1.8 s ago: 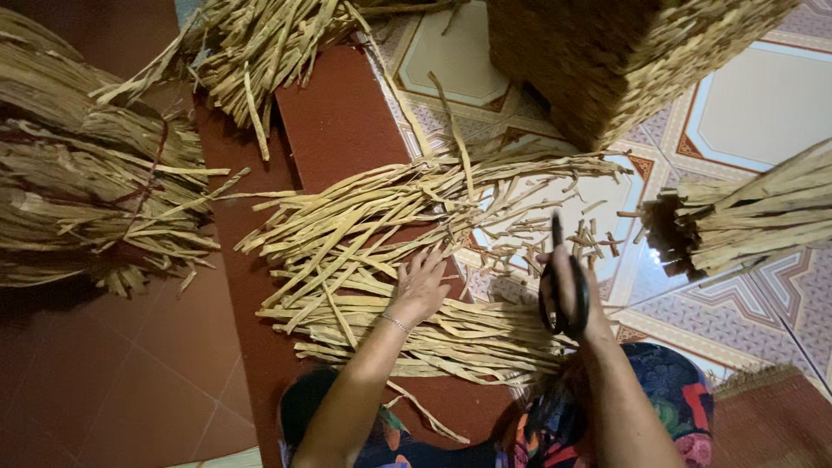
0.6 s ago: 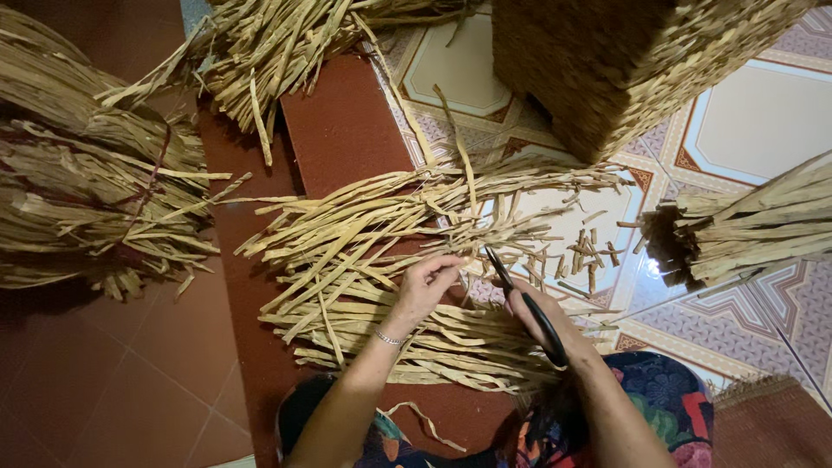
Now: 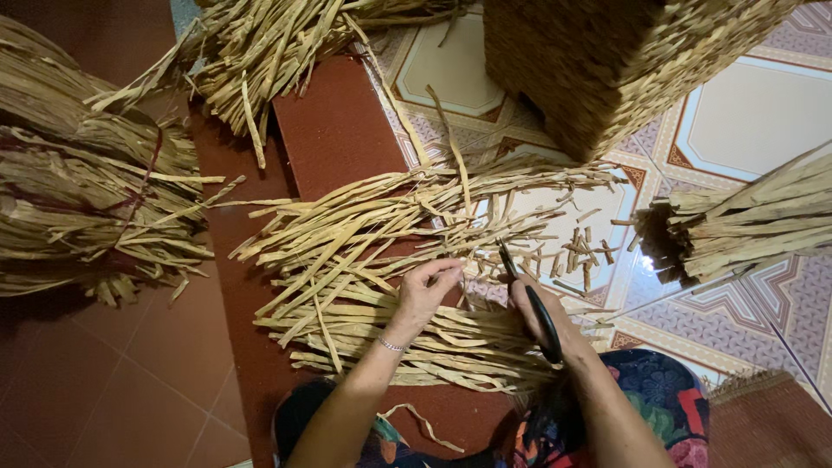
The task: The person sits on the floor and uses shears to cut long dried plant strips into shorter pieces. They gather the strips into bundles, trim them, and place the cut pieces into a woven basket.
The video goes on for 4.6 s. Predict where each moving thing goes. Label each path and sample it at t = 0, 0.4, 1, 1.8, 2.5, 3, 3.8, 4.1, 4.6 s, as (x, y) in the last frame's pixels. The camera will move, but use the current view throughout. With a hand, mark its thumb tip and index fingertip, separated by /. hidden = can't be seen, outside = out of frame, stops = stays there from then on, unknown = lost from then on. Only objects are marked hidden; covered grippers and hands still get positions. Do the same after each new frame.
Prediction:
black metal shears: (526, 298) (530, 297) (530, 300) (580, 282) (539, 292) (556, 290) (500, 325) (504, 319) (508, 311)
few dried plant strips: (458, 264) (470, 276) (463, 266) (480, 289) hidden hidden hidden hidden hidden
left hand: (458, 273)/(461, 264) (475, 287)/(479, 279) (464, 275)/(468, 270) (483, 295)/(477, 299) (466, 258)/(464, 255) (462, 271)/(460, 261) (425, 273)/(428, 274) (415, 266)/(417, 267) (443, 273)/(442, 274)
right hand: (516, 283)/(513, 297) (525, 279)/(507, 289) (521, 277)/(512, 296) (594, 260)/(559, 270) (533, 276)/(523, 279) (552, 269)/(534, 277) (484, 313)/(495, 328) (486, 310)/(495, 318) (492, 301)/(496, 308)

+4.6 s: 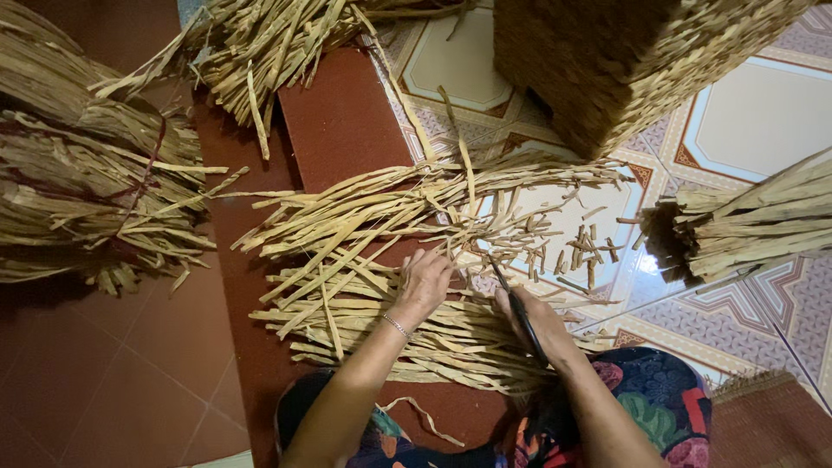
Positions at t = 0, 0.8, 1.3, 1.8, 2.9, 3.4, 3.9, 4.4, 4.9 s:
black metal shears: (516, 307) (532, 300) (539, 299) (563, 284) (557, 281) (559, 290) (566, 276) (574, 281) (562, 282)
right hand: (501, 296)/(504, 304) (518, 284)/(523, 297) (531, 286)/(516, 282) (565, 261)/(541, 264) (554, 257)/(535, 275) (556, 269)/(543, 293) (567, 258)/(543, 267) (578, 256)/(548, 256) (559, 262)/(537, 258)

